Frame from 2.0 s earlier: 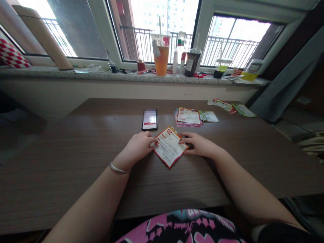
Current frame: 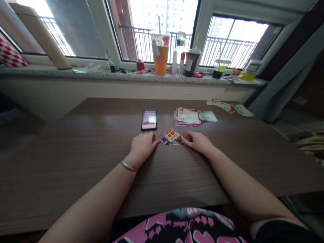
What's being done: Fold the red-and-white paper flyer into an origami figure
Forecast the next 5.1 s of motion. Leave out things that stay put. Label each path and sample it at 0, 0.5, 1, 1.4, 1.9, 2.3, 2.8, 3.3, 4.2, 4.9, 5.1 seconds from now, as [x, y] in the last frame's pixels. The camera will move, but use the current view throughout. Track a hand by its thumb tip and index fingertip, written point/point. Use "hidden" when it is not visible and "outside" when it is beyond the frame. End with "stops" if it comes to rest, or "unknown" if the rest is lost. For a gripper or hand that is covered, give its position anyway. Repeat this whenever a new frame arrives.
left hand: [160, 140]/[154, 138] [158, 140]/[158, 139] [159, 137]/[161, 137] [165, 144]/[166, 143] [166, 151]/[168, 152] [167, 154]/[171, 151] [173, 159]/[172, 152] [169, 149]/[168, 148] [165, 144]/[161, 150] [162, 144]/[158, 147] [161, 143]/[159, 146]
right hand: [182, 142]/[186, 140] [184, 140]/[186, 140] [185, 138]/[184, 138] [181, 145]/[181, 144] [180, 147]/[179, 149] [180, 148]/[178, 149] [179, 146]/[178, 148] [179, 146]/[178, 147] [178, 146]/[175, 146] stops

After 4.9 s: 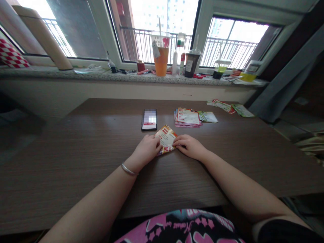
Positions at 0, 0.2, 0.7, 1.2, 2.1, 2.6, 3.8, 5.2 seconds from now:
left hand: [162, 145]/[159, 148] [162, 144]/[159, 147] [161, 144]/[159, 146] [161, 144]/[159, 146] [165, 146]/[167, 145] [164, 146]/[166, 146] [169, 154]/[172, 145] [171, 154]/[174, 148]

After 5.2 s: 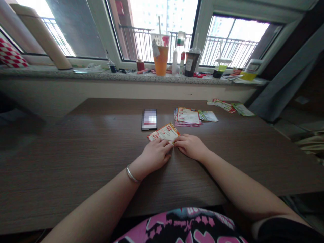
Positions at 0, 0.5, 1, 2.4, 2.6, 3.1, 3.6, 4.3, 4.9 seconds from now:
left hand: [171, 154]/[173, 147] [171, 154]/[173, 147] [171, 154]/[173, 147] [171, 155]/[175, 148] [173, 154]/[175, 147] [171, 154]/[172, 149] [169, 152]/[170, 149] [162, 150]/[164, 152] [159, 151]/[160, 155]
right hand: [178, 147]/[175, 147] [179, 145]/[178, 146] [185, 144]/[184, 146] [181, 147]/[178, 147] stops

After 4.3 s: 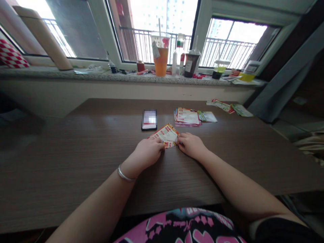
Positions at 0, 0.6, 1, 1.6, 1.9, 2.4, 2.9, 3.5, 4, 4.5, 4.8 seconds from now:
left hand: [161, 149]/[163, 151] [158, 150]/[160, 154] [157, 146]/[160, 147] [164, 147]/[165, 147] [163, 145]/[163, 145] [166, 142]/[165, 144] [167, 144]/[166, 145] [158, 139]/[157, 141] [165, 143]/[163, 143] [167, 144]/[165, 146] [164, 140]/[162, 143]

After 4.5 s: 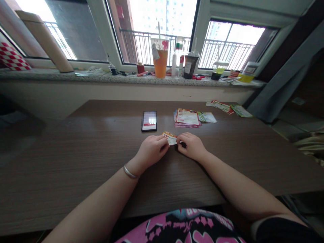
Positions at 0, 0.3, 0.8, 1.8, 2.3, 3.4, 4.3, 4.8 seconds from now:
left hand: [168, 145]/[165, 148] [164, 142]/[162, 145] [156, 135]/[155, 137] [163, 147]/[168, 148] [165, 151]/[170, 150] [161, 146]/[165, 143] [168, 155]/[170, 140] [171, 157]/[171, 140]
right hand: [180, 144]/[178, 145] [182, 143]/[181, 143] [185, 141]/[184, 141] [181, 140]/[178, 140] [181, 142]/[176, 139] [176, 155]/[173, 148] [177, 147]/[175, 147] [179, 141]/[178, 144]

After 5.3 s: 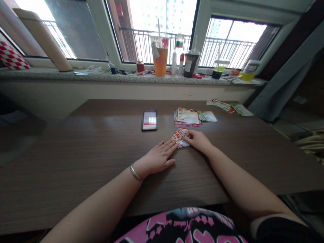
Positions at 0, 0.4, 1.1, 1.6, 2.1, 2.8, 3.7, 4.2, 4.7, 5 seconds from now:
left hand: [175, 162]/[178, 145] [176, 163]/[180, 146] [174, 160]/[179, 147] [173, 159]/[180, 147] [172, 159]/[179, 149] [172, 156]/[177, 151] [170, 154]/[174, 150] [170, 154]/[174, 149] stops
right hand: [183, 138]/[187, 140] [185, 137]/[188, 138] [187, 136]/[191, 139] [182, 140]/[184, 138] [180, 144]/[182, 145] [180, 144]/[183, 145] [177, 142]/[180, 143] stops

